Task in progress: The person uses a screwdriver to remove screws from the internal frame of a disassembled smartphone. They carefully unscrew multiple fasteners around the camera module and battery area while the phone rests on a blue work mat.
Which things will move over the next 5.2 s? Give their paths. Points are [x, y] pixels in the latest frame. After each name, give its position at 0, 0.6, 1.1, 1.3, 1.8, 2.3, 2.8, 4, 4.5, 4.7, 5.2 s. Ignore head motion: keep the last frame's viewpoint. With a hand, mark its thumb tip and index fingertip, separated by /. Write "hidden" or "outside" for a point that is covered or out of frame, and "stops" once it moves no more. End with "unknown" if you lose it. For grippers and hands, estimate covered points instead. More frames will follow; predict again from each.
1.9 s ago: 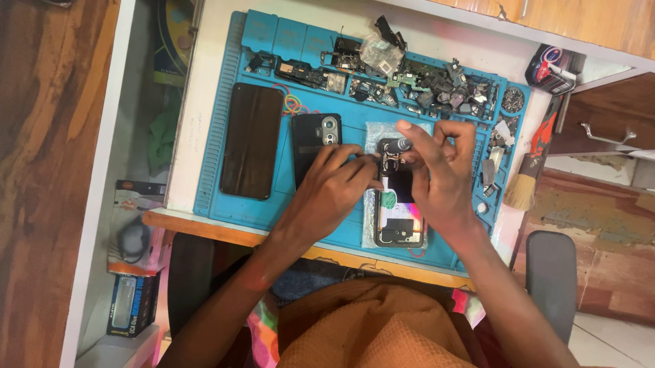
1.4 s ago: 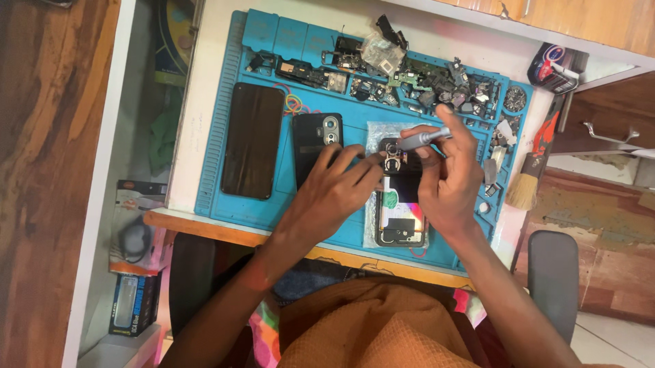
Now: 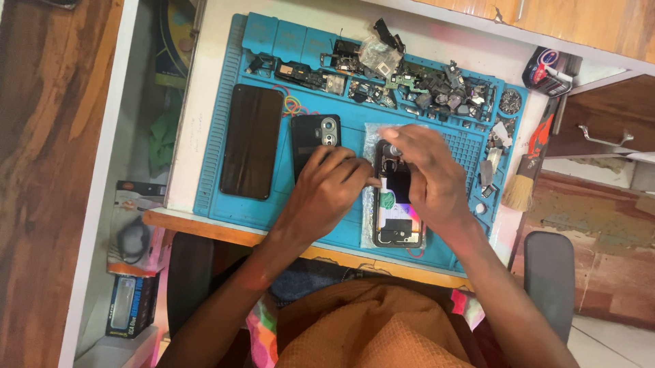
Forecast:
silver precision screwdriver: [394, 149] [397, 148] [400, 150] [394, 150] [423, 140] [426, 140] [440, 149] [443, 155] [455, 161] [449, 161] [466, 146]
left hand: [375, 183]/[367, 176] [369, 179]/[361, 177] [370, 178]/[362, 174] [372, 177]/[362, 173] [362, 171]/[363, 163] [380, 173]/[371, 155] [382, 184]/[373, 169] [389, 188]/[381, 174] [393, 189]/[384, 177] [392, 189]/[384, 177] [392, 180]/[388, 172]
right hand: [411, 156]/[389, 134] [412, 157]/[397, 133] [393, 150]/[401, 123] [402, 157]/[388, 132] [412, 150]/[459, 107] [414, 152]/[464, 110] [428, 162]/[482, 121] [429, 168]/[484, 116] [449, 169]/[505, 121] [441, 170]/[502, 121] [466, 157]/[519, 108]

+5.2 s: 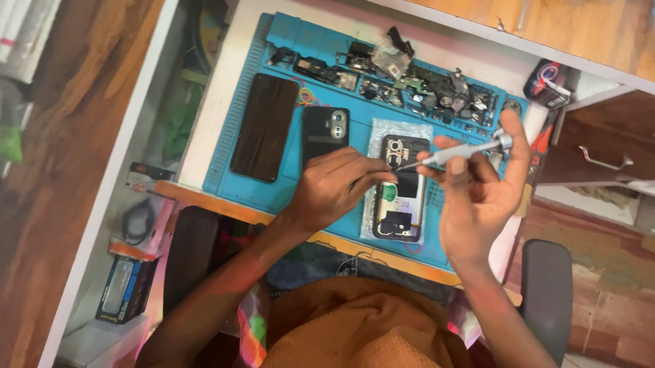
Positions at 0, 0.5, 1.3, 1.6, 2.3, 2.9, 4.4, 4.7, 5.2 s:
silver precision screwdriver: [457, 153] [439, 152] [455, 148] [473, 142] [469, 140] [471, 135] [454, 140] [453, 140] [483, 138]
left hand: [389, 179]/[385, 172] [391, 185]/[386, 173] [388, 180]/[386, 172] [385, 187]/[388, 185] [390, 208]/[391, 203] [392, 218]/[395, 211] [394, 215]/[395, 206] [392, 217]/[395, 208] [398, 210]/[399, 205]
right hand: [456, 162]/[506, 123] [443, 161]/[473, 119] [455, 158]/[495, 116] [464, 142]/[502, 114] [460, 142]/[497, 116] [454, 139]/[502, 111] [441, 141]/[466, 114] [435, 143]/[459, 113] [478, 137]/[520, 102]

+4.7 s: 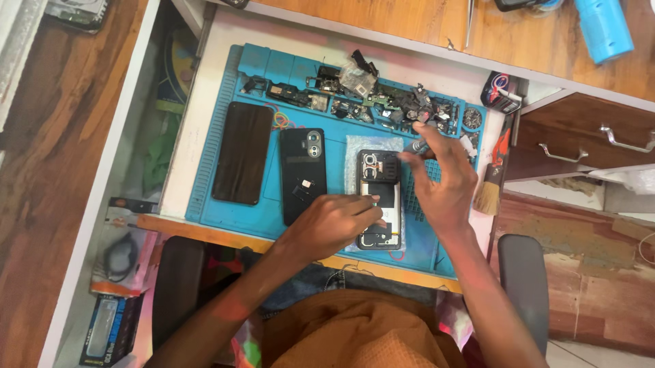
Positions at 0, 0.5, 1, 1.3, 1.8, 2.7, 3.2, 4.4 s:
silver precision screwdriver: [418, 148] [445, 143] [424, 161] [426, 160] [408, 175] [405, 158] [398, 154] [394, 158]
left hand: [371, 226]/[373, 217] [375, 219]/[376, 214] [364, 196]/[359, 195] [353, 184]/[351, 179] [358, 197]/[356, 189] [352, 204]/[350, 195] stops
right hand: [402, 152]/[419, 123] [441, 143]/[473, 108] [421, 163]/[442, 128] [424, 159]/[456, 126] [406, 180]/[442, 138] [397, 159]/[425, 124] [384, 156]/[411, 123] [381, 164]/[411, 128]

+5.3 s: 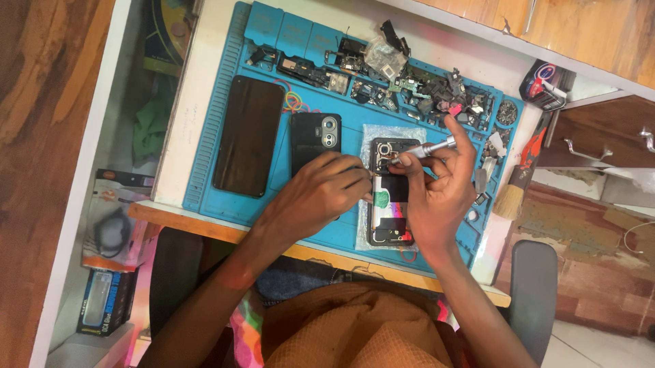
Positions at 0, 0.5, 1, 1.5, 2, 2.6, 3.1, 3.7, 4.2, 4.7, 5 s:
silver precision screwdriver: [422, 151] [417, 156] [401, 165] [425, 147] [421, 149] [422, 149] [414, 154] [398, 163] stops
left hand: [365, 199]/[364, 188] [354, 191]/[359, 181] [355, 191]/[360, 180] [356, 193]/[359, 183] [353, 190]/[358, 179] [350, 192]/[358, 179] [357, 191]/[360, 179] [358, 192]/[360, 179] [353, 189]/[360, 178] [349, 189]/[358, 175] [357, 177]/[353, 170]
right hand: [404, 155]/[447, 118] [404, 161]/[440, 125] [406, 169]/[415, 143] [420, 146]/[449, 114] [411, 149]/[445, 114] [411, 150]/[445, 115] [405, 157]/[436, 123] [406, 165]/[401, 143] [385, 173]/[400, 142] [403, 169]/[387, 147] [408, 172]/[392, 149]

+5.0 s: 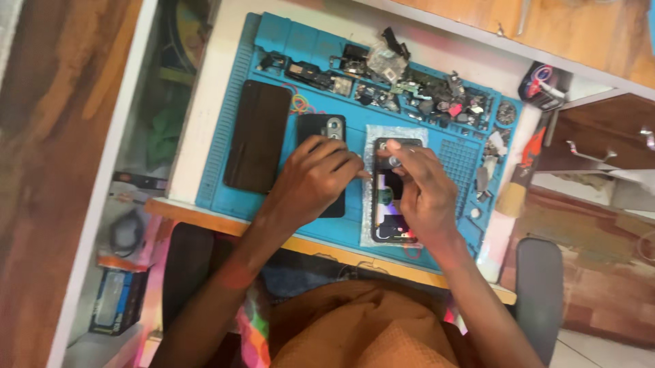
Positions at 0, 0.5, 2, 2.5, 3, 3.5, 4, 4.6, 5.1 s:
silver precision screwdriver: [393, 160] [415, 154] [446, 205] [444, 241] [448, 249] [451, 251] [458, 257] [458, 227] [451, 218]
left hand: [360, 175]/[356, 168] [359, 177]/[357, 171] [387, 224]/[382, 218] [385, 242]/[386, 238] [386, 251]/[392, 253] [390, 255]/[394, 257] [388, 257]/[392, 257] [387, 250]/[385, 247] [388, 250]/[387, 242]
right hand: [408, 171]/[392, 147] [404, 161]/[430, 127] [451, 213]/[485, 178] [440, 250]/[494, 219] [443, 261]/[496, 230] [447, 264]/[499, 235] [455, 270]/[509, 240] [453, 235]/[487, 201] [440, 226]/[479, 192]

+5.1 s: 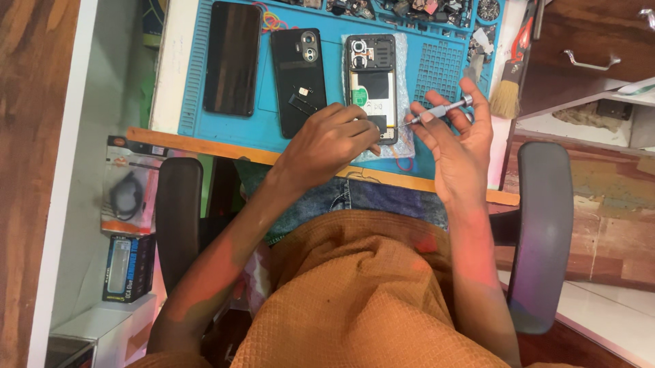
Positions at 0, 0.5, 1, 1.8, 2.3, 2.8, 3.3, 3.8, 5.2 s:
silver precision screwdriver: [438, 111] [440, 110] [407, 121] [406, 120] [406, 120] [409, 121] [402, 120] [431, 114] [438, 120]
left hand: [376, 148]/[374, 138] [375, 146]/[371, 138] [372, 142]/[372, 134] [370, 142]/[368, 133] [370, 141]/[367, 134] [367, 141]/[366, 132] [374, 141]/[371, 131] [374, 138]/[366, 134] [367, 136]/[365, 131]
right hand: [427, 117]/[462, 80] [423, 118]/[469, 76] [400, 135]/[410, 101] [420, 127]/[404, 101] [408, 123]/[410, 97] [400, 125]/[413, 99] [418, 132]/[400, 106] [418, 116]/[474, 80] [425, 120]/[474, 79]

